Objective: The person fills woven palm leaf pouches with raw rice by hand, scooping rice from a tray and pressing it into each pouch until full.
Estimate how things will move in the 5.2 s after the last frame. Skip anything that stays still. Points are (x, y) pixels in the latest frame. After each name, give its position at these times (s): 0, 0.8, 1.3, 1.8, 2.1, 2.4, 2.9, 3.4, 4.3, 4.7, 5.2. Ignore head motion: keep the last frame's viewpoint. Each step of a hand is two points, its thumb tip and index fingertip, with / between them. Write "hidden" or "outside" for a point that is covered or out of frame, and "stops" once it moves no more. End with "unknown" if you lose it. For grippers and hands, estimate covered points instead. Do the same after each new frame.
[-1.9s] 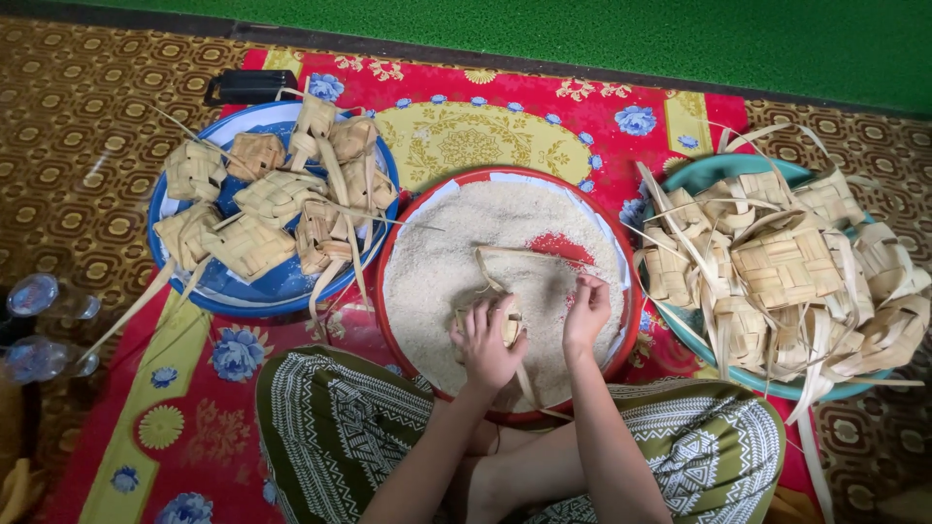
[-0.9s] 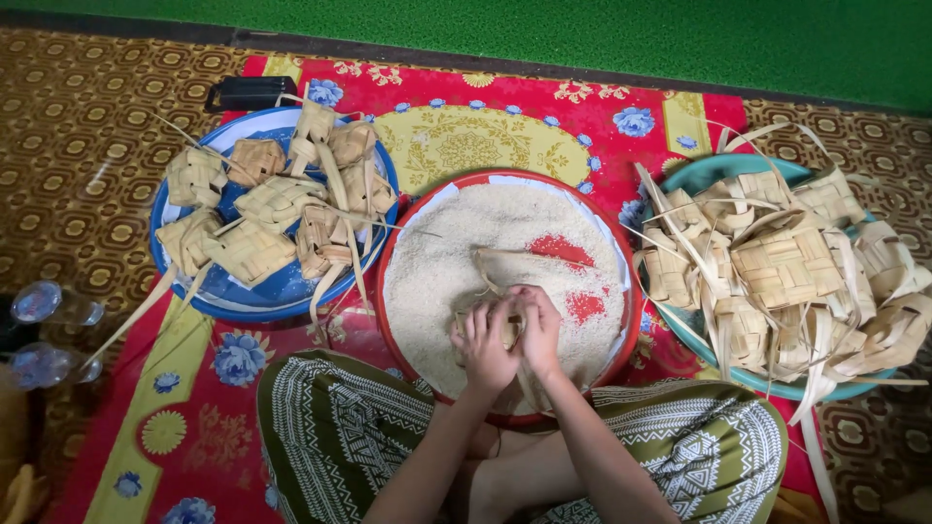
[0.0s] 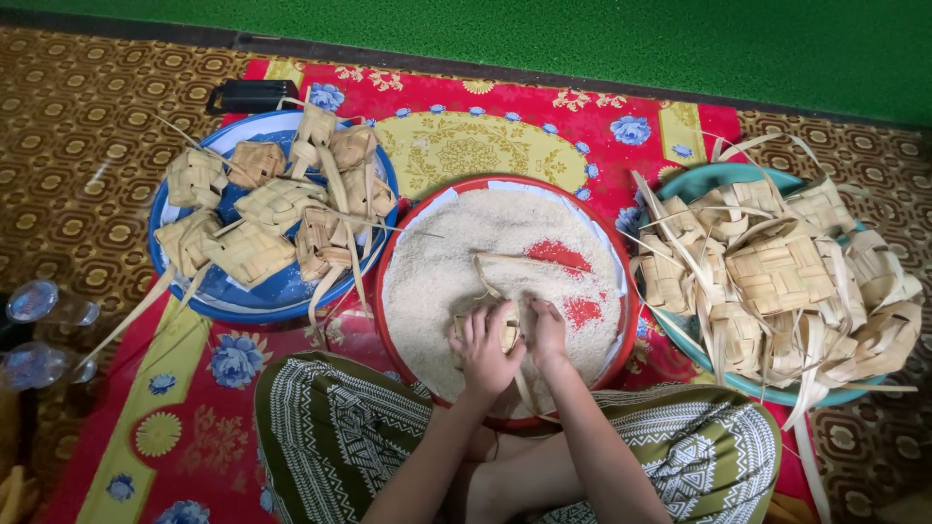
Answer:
right hand: (535, 301)/(527, 298) (522, 295)/(514, 294) (518, 322)/(522, 322) (562, 287)/(553, 290) (521, 301)/(510, 302) (535, 296)/(525, 295) (523, 300)/(521, 299) (543, 289)/(533, 291) (546, 312)/(546, 312) (553, 299)/(543, 303) (527, 294)/(519, 296)

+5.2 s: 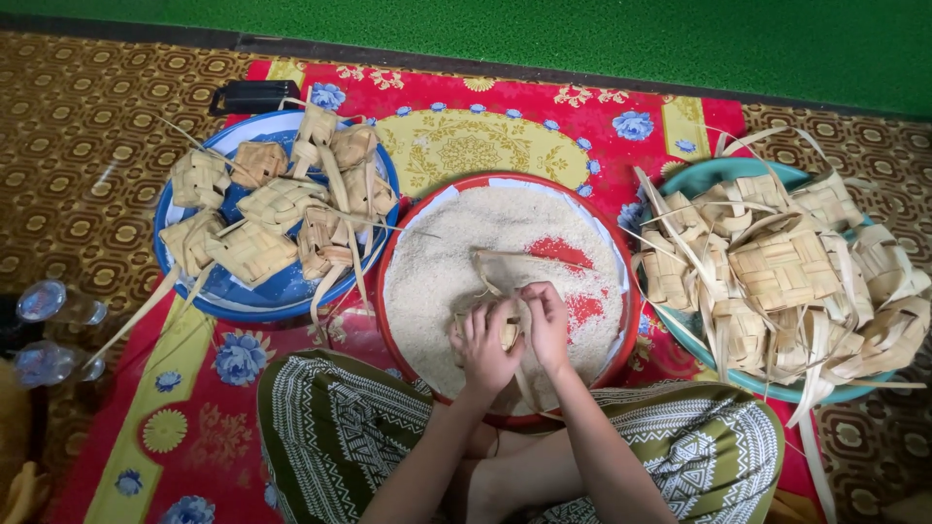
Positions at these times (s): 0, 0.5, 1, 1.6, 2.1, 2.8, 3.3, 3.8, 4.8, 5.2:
left hand: (521, 336)/(507, 301) (521, 338)/(507, 301) (522, 342)/(510, 304) (523, 332)/(506, 300) (495, 308)/(485, 292) (474, 303)/(461, 285) (509, 322)/(471, 289) (506, 331)/(469, 297) (493, 306)/(473, 292) (489, 306)/(474, 295)
right hand: (530, 293)/(522, 295) (557, 313)/(560, 314) (540, 311)/(540, 312) (535, 296)/(524, 300) (573, 294)/(566, 301) (553, 317)/(555, 313) (871, 458)/(873, 453) outside (708, 470)/(730, 478) (681, 452)/(701, 455)

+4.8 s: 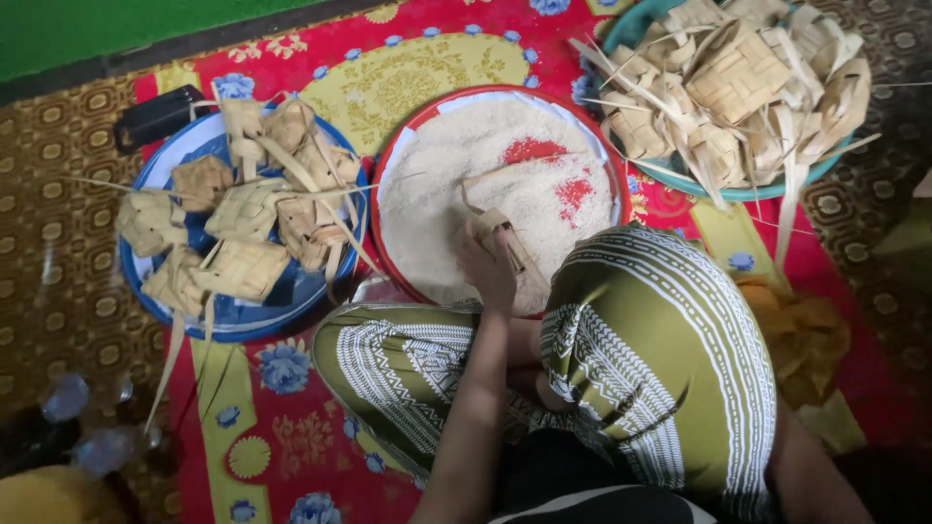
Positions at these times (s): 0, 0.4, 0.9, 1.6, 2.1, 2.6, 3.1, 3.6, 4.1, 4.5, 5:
woven palm leaf pouch: (498, 243) (509, 241) (505, 237) (499, 260) (474, 267) (470, 265) stops
left hand: (497, 222)/(468, 219) (493, 224)/(470, 222) (489, 220)/(465, 217) (495, 241)/(462, 231) (481, 248)/(458, 231) (479, 252)/(458, 232) (495, 262)/(473, 231) stops
right hand: (720, 288)/(738, 287) (696, 283)/(712, 278) (749, 309)/(762, 297) (788, 297)/(794, 274) (636, 164)/(625, 155) (486, 227)/(484, 224) (500, 204)/(479, 220) (495, 213)/(490, 215) (522, 187)/(508, 194) (508, 197)/(499, 200) (506, 209)/(491, 211)

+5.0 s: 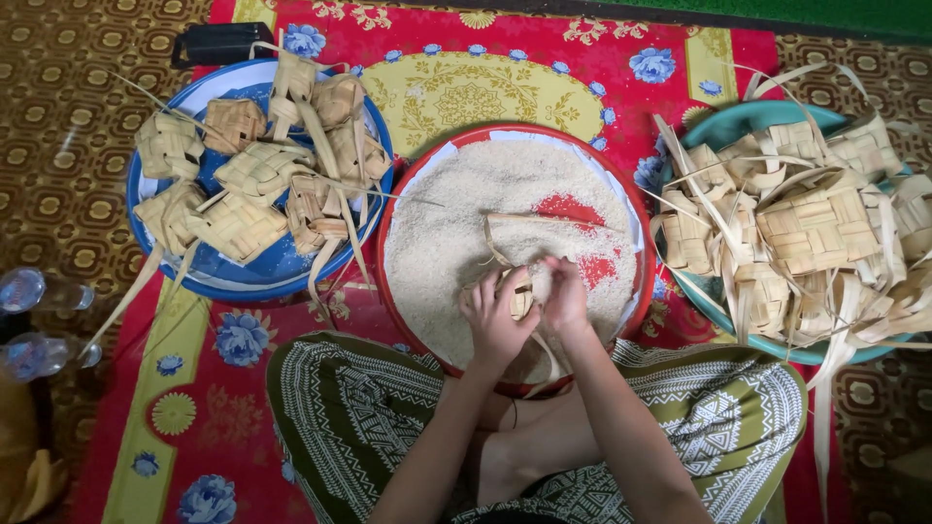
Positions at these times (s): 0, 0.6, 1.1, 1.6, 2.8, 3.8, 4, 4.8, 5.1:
left hand: (535, 308)/(521, 270) (535, 307)/(523, 270) (535, 307)/(523, 269) (532, 307)/(520, 270) (532, 306)/(521, 269) (524, 293)/(525, 272) (521, 294)/(522, 269) (530, 300)/(511, 261) (531, 300)/(511, 262)
right hand: (563, 258)/(546, 253) (549, 251)/(534, 247) (543, 255)/(526, 251) (569, 250)/(549, 255) (582, 250)/(559, 248) (542, 261)/(539, 265) (547, 258)/(539, 262) (534, 267)/(529, 264) (568, 246)/(555, 247)

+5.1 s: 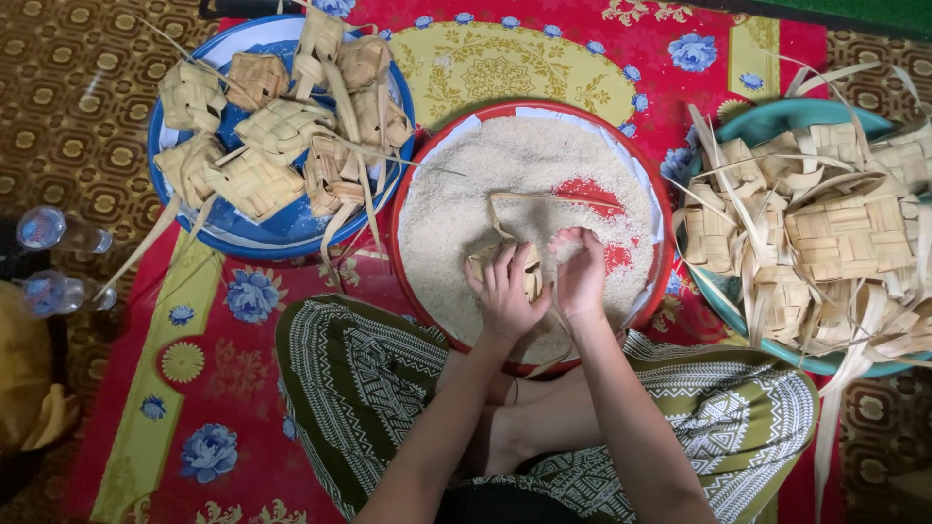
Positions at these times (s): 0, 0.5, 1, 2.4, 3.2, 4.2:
left hand: (545, 283)/(528, 242) (545, 283)/(530, 245) (544, 280)/(529, 243) (542, 281)/(528, 243) (541, 282)/(526, 243) (511, 237)/(511, 228)
right hand: (588, 231)/(575, 231) (576, 213)/(573, 212) (584, 228)/(574, 233) (593, 229)/(579, 229) (571, 239)/(564, 235) (561, 225)/(543, 230)

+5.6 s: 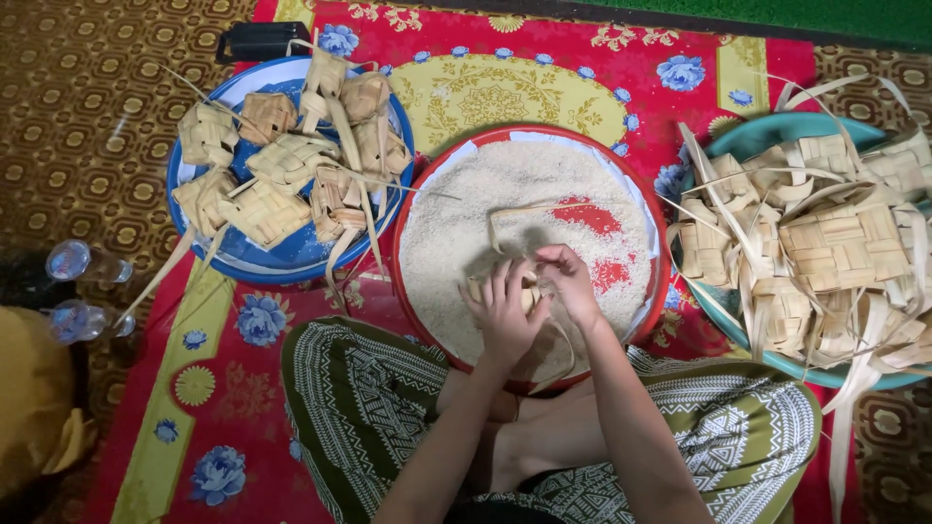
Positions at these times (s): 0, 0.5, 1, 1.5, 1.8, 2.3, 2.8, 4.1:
right hand: (536, 266)/(537, 252) (561, 260)/(558, 253) (531, 273)/(527, 259) (528, 282)/(530, 277) (536, 279)/(538, 273) (565, 253)/(563, 245) (582, 251)/(573, 249) (598, 237)/(576, 245)

